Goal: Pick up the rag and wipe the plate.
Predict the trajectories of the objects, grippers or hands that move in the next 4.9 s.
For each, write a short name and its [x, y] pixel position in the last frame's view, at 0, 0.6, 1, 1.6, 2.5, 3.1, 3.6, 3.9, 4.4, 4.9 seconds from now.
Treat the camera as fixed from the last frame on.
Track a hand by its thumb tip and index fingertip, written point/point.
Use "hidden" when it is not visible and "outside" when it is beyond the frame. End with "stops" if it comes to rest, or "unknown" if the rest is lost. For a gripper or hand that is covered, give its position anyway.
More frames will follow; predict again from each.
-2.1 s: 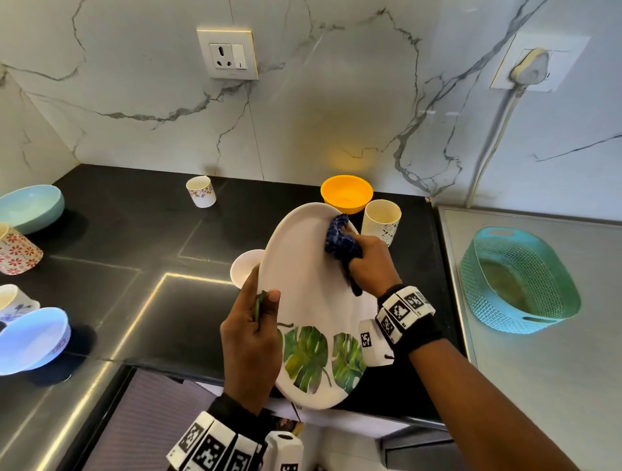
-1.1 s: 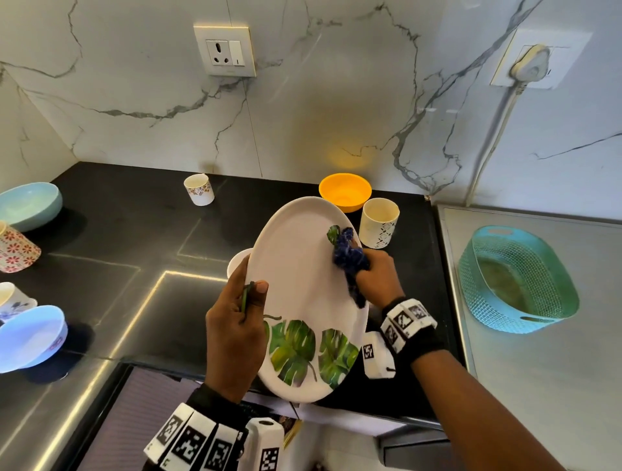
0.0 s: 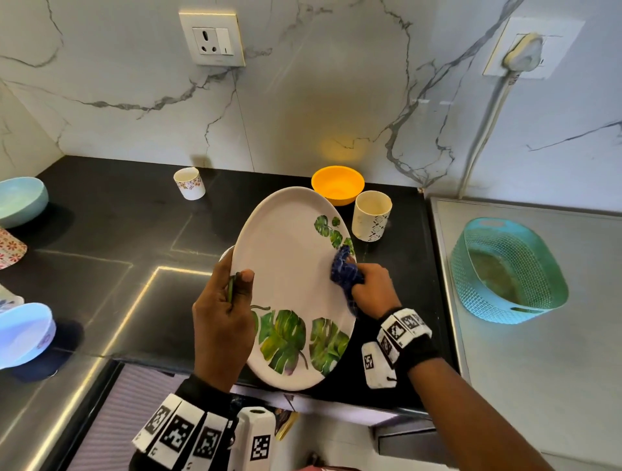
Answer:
white plate with green leaf print: [294, 287] [288, 289] [279, 286] [278, 283] [283, 297] [283, 300] [278, 300] [283, 302] [279, 294] [307, 299]
blue checked rag: [345, 273] [340, 286] [318, 327] [323, 338] [258, 383] [281, 230] [332, 276] [317, 363] [353, 290] [362, 344]
left hand: [244, 277]/[241, 250] [235, 273]/[235, 255] [225, 267]/[225, 247] [223, 268]/[224, 247] [217, 264]/[232, 254] [239, 270]/[238, 240] [233, 278]/[231, 247] [234, 280]/[232, 254] [240, 289]/[239, 247] [255, 299]/[249, 258]
right hand: [354, 290]/[342, 277] [352, 305]/[341, 296] [332, 338]/[319, 314] [336, 342]/[332, 331] [269, 381]/[238, 347] [300, 234]/[288, 200] [341, 280]/[341, 261] [331, 365]/[333, 356] [341, 311]/[330, 284] [382, 343]/[359, 307]

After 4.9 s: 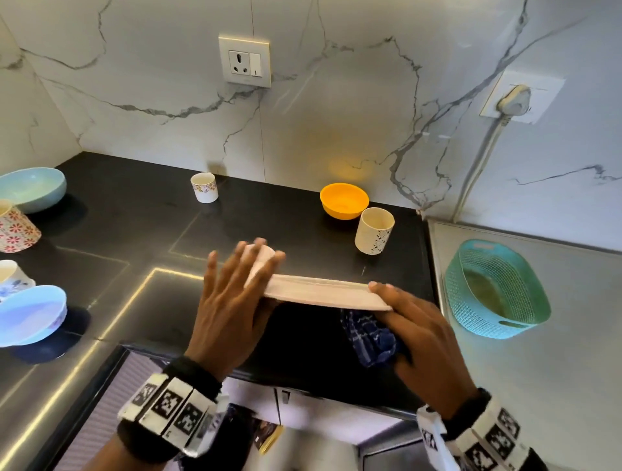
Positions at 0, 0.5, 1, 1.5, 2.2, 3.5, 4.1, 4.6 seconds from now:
white plate with green leaf print: [323, 292] [298, 312] [285, 286] [274, 268] [275, 259] [271, 256] [273, 263] [285, 267]
blue checked rag: [369, 337] [321, 424] [373, 268] [274, 223] [293, 191] [282, 204] [286, 207] [358, 220]
left hand: [276, 289]/[274, 252] [250, 288]/[264, 278] [254, 233]/[273, 231] [275, 226]/[282, 217] [262, 230]/[274, 222] [237, 238]/[263, 240] [233, 275]/[252, 290] [228, 299]/[246, 292]
right hand: [386, 338]/[368, 304] [323, 401]/[313, 402] [369, 261]/[373, 243] [271, 241]/[274, 191] [287, 194]/[300, 172] [272, 207]/[275, 186] [274, 206]/[280, 190] [348, 189]/[350, 204]

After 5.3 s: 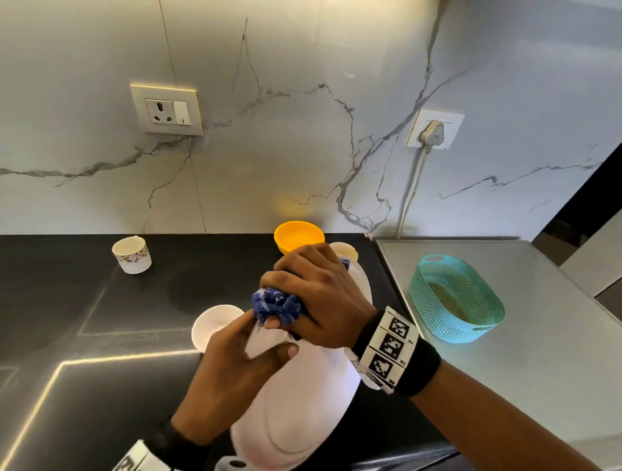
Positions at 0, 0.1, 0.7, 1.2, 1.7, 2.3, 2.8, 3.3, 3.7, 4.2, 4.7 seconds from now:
white plate with green leaf print: [305, 367] [304, 370] [300, 371] [309, 355] [295, 344] [297, 379] [294, 371] [283, 365] [284, 354] [276, 347] [275, 346]
blue checked rag: [277, 305] [296, 283] [306, 271] [297, 281] [359, 275] [272, 312] [264, 306] [351, 304] [275, 303] [270, 327] [284, 308]
left hand: [301, 348]/[287, 317] [287, 357]/[275, 325] [281, 364]/[264, 341] [293, 373]/[275, 352] [277, 422]/[253, 404] [274, 366]/[262, 337] [269, 358]/[256, 337] [228, 336]/[245, 331] [232, 323]/[248, 326] [231, 314]/[242, 319] [252, 321]/[235, 310]
right hand: [271, 310]/[264, 280] [289, 286]/[283, 264] [298, 272]/[295, 257] [293, 280]/[292, 257] [345, 243]/[339, 247] [262, 319]/[261, 280] [254, 313]/[252, 270] [344, 284]/[353, 277] [265, 330]/[277, 284] [276, 353]/[270, 299] [287, 331]/[280, 287]

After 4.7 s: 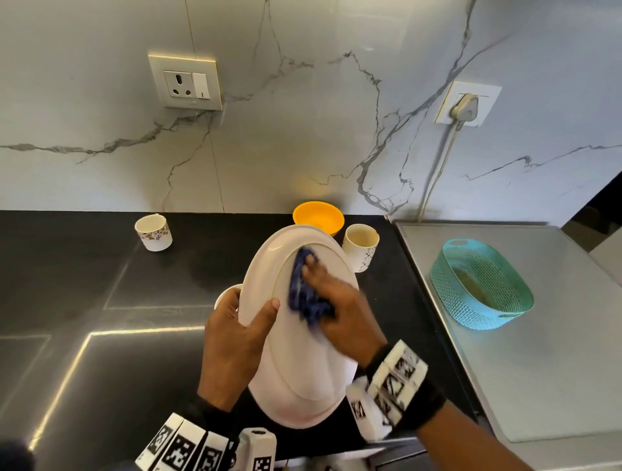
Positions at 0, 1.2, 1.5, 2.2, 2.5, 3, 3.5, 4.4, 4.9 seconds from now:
white plate with green leaf print: [300, 325] [284, 323] [282, 322] [281, 324] [280, 325] [279, 326] [274, 328] [293, 327] [295, 326]
blue checked rag: [307, 288] [288, 391] [310, 316] [316, 351] [316, 373] [324, 388] [328, 399] [327, 267] [314, 267]
left hand: [278, 300]/[260, 289] [256, 309]/[238, 299] [258, 308]/[242, 296] [263, 319]/[234, 297] [258, 323]/[232, 301] [256, 328]/[227, 305] [250, 328]/[220, 306] [283, 344]/[254, 297] [286, 337]/[256, 292]
right hand: [310, 311]/[304, 267] [296, 421]/[270, 374] [313, 342]/[305, 299] [323, 376]/[312, 333] [330, 396]/[308, 354] [341, 408]/[321, 357] [335, 421]/[324, 370] [335, 287]/[327, 252] [321, 293]/[310, 251]

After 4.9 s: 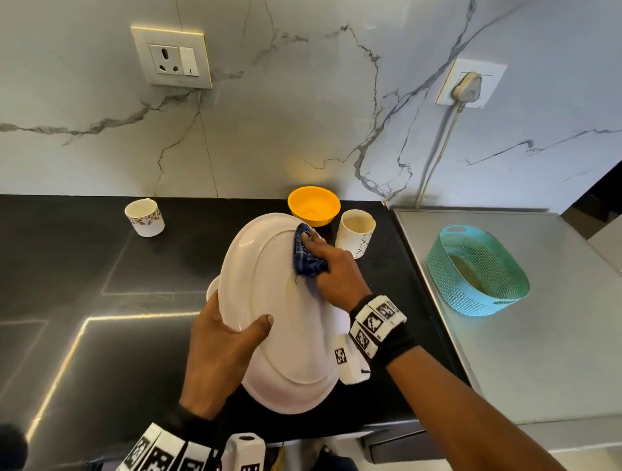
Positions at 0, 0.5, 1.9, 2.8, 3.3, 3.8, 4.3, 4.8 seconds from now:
white plate with green leaf print: [285, 313] [285, 301] [289, 318] [292, 332] [306, 397] outside hidden hidden
blue checked rag: [307, 253] [305, 222] [349, 323] [389, 373] [389, 366] hidden hidden hidden
left hand: [275, 324]/[246, 278] [285, 318]/[252, 280] [270, 344]/[249, 314] [278, 359]/[246, 330] [271, 417]/[230, 382] outside/[213, 430] unknown
right hand: [314, 279]/[303, 236] [315, 247]/[294, 207] [351, 338]/[345, 312] [379, 367]/[400, 337] [406, 368]/[409, 338] [426, 422]/[431, 379] unknown

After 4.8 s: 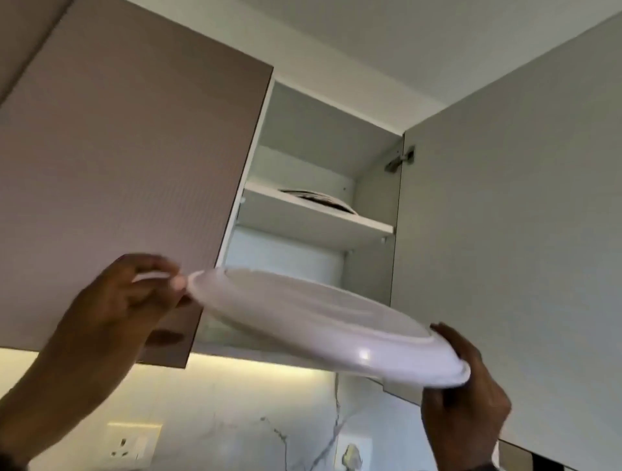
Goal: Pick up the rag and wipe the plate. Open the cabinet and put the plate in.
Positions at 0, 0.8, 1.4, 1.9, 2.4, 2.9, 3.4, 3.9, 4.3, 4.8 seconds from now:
white plate with green leaf print: [328, 325] [330, 168] [328, 194] [326, 193] [328, 198] [324, 201] [323, 203] [322, 214] hidden hidden
left hand: [196, 292]/[189, 276] [282, 159]/[260, 131] [294, 197]/[283, 179] [296, 203]/[279, 174] [302, 209]/[298, 177] [312, 209]/[313, 183] [305, 222]/[307, 189] [288, 315]/[288, 313] outside outside
right hand: [442, 389]/[421, 340] [403, 198]/[398, 176] [373, 209]/[372, 187] [346, 213]/[362, 195] [345, 209]/[346, 201] [333, 199]/[332, 192] [332, 204]/[339, 194] [302, 302]/[304, 293] outside outside

